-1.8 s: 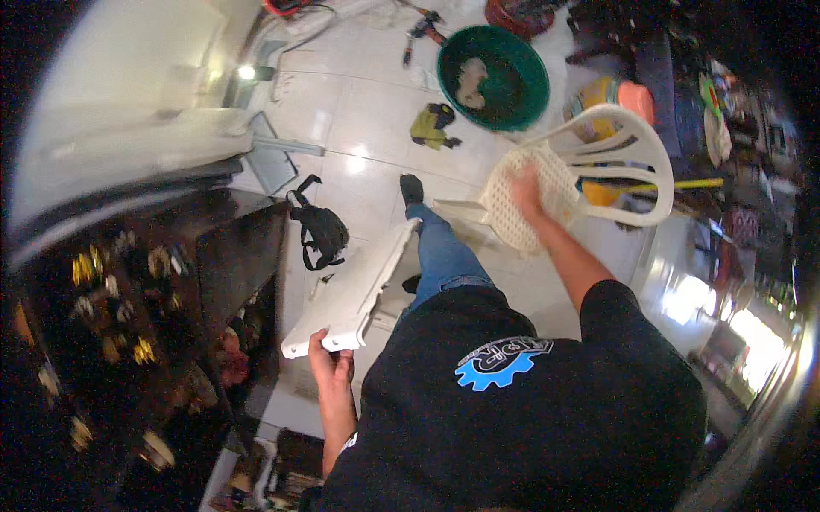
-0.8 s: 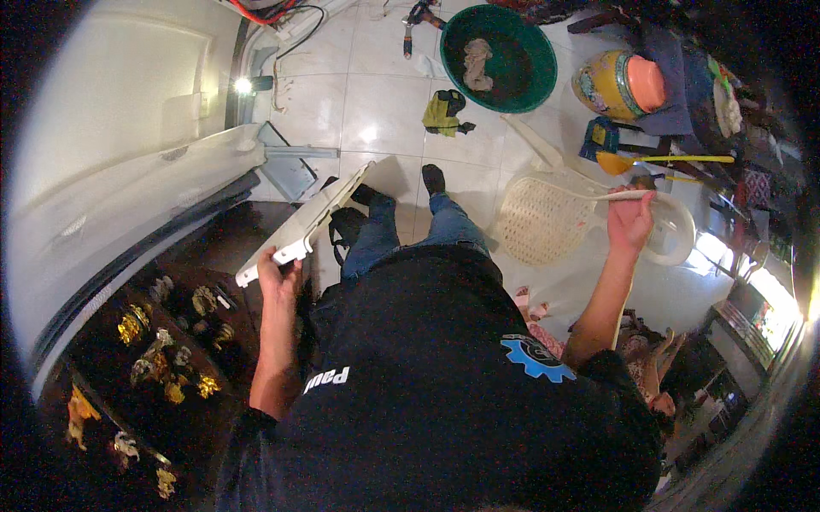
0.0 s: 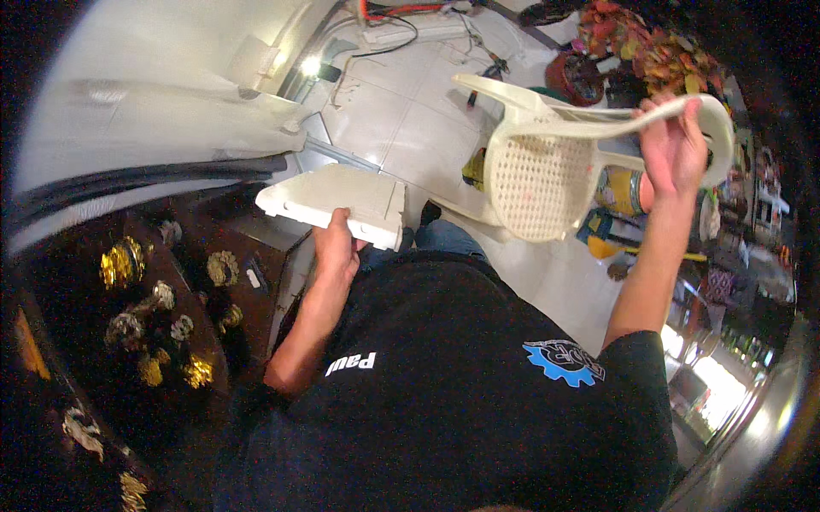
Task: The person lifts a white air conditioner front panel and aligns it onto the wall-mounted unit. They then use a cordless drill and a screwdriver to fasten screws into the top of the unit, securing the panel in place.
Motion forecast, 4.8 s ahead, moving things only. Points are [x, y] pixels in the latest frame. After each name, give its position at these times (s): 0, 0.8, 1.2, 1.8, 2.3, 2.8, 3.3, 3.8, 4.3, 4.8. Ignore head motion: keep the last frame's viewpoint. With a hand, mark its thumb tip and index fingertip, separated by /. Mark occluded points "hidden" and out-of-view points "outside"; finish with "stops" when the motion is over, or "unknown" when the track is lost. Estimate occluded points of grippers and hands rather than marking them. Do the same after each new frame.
white air conditioner panel: [337, 201] [341, 161] [343, 135] [342, 82] [381, 59] [416, 69] [420, 69] [427, 88] [341, 110] [341, 110]
white plastic chair: [577, 154] [455, 51] [435, 35] [450, 22] stops
left hand: [345, 207]/[343, 203] [346, 204]/[339, 210] [354, 205]/[357, 214] [325, 141]/[320, 156] [322, 90]/[329, 105] [358, 95]/[365, 108] [384, 93]/[380, 105] [370, 114]/[373, 118] [399, 197]/[408, 193] [373, 181]/[380, 176]
right hand: [694, 105]/[673, 100] outside outside [429, 29]/[429, 26] [478, 93]/[446, 72] [486, 109]/[460, 90] [495, 116]/[478, 92] [486, 120]/[476, 92] [358, 172]/[354, 171] [349, 172]/[345, 171]

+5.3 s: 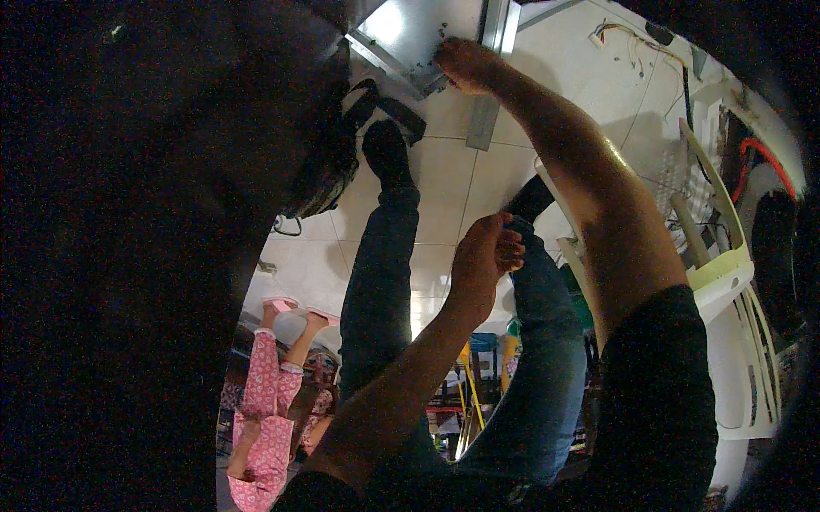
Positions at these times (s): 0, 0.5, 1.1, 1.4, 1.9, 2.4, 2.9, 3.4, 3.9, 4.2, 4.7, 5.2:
handful of small metal screws: [429, 67] [427, 67] [431, 67] [433, 71] [421, 31] [426, 43] [405, 52] [472, 141] [565, 327] [594, 432] hidden hidden
left hand: [501, 232]/[506, 218] [502, 232]/[508, 218] [498, 223]/[511, 222] [498, 225]/[509, 224] [485, 210]/[502, 211] [491, 203]/[503, 205] [489, 207]/[500, 204] [385, 186]/[402, 172] [445, 226]/[456, 264] [560, 324]/[546, 370] [692, 341]/[683, 331] [682, 315]/[681, 304]
right hand: [453, 79]/[444, 59] [451, 81]/[441, 64] [451, 81]/[440, 66] [446, 95]/[443, 70] [439, 46]/[446, 40] [440, 48]/[440, 40] [417, 62]/[409, 53] [408, 87]/[401, 88] [411, 316]/[426, 298] [512, 451]/[539, 451] [606, 382]/[610, 381] [609, 244]/[615, 242]

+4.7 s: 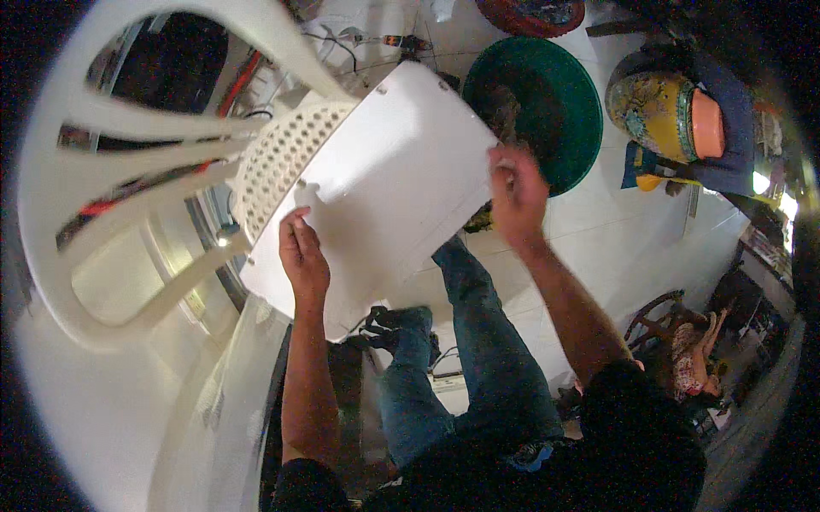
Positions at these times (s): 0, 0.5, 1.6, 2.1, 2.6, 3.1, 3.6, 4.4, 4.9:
white air conditioner panel: [378, 198] [378, 198] [378, 198] [367, 213] [362, 318] outside outside outside outside
blue and orange cordless drill: [410, 45] [410, 45] [491, 71] [495, 105] [568, 156] hidden [625, 175] [313, 183] [335, 172]
left hand: [299, 218]/[311, 213] [320, 179]/[316, 190] [306, 188]/[307, 191] [279, 301]/[304, 307] [281, 412]/[287, 390] outside/[201, 507] unknown
right hand: [494, 168]/[495, 154] [430, 91]/[428, 80] [490, 95]/[481, 91] [485, 126]/[485, 119] [553, 181]/[542, 172] unknown

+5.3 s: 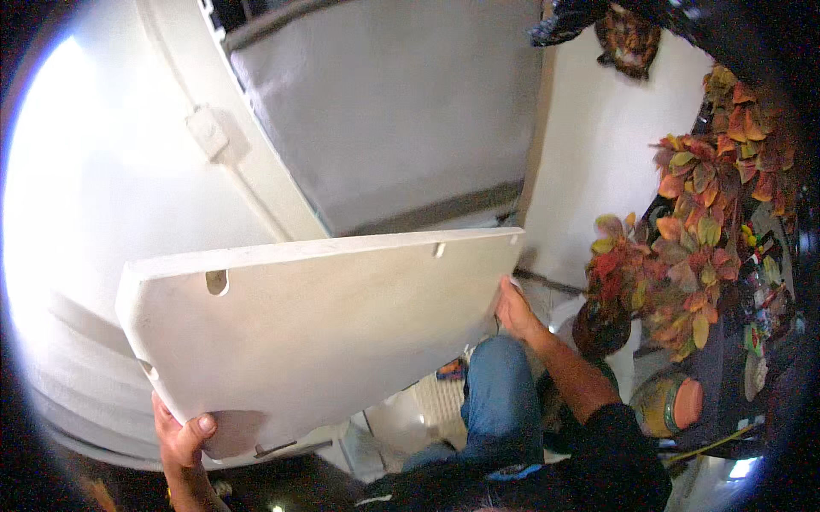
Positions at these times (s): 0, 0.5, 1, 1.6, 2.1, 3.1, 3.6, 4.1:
white air conditioner panel: [340, 333] [407, 132] outside hidden hidden outside outside outside
left hand: [204, 413]/[181, 364] [132, 252]/[124, 219] [48, 125]/[82, 119] unknown
right hand: [506, 268]/[488, 263] [663, 121]/[641, 117] outside unknown

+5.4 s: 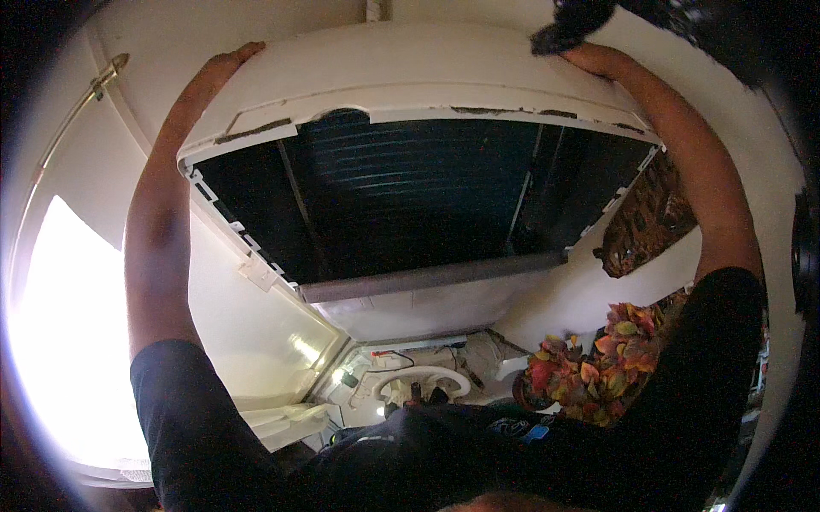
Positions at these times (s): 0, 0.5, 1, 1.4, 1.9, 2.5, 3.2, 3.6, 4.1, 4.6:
white air conditioner panel: [410, 70] [446, 61] [437, 57] [388, 55] [442, 61] [412, 43] [435, 51] stops
left hand: [246, 65]/[245, 66] [250, 55]/[254, 55] [247, 56]/[251, 49] [235, 78]/[235, 70] [236, 91]/[235, 88] [247, 60]/[242, 64] [231, 90]/[225, 105] [264, 371]/[266, 382] [379, 394]/[377, 404] [383, 407]/[386, 414]
right hand: [537, 32]/[541, 32] [669, 48]/[662, 44] [624, 57]/[618, 50] [586, 90]/[579, 63] [211, 151]/[234, 98] [530, 54]/[565, 32] [508, 305]/[516, 295] [439, 428]/[441, 429] [413, 399]/[404, 400] [418, 405]/[414, 403]

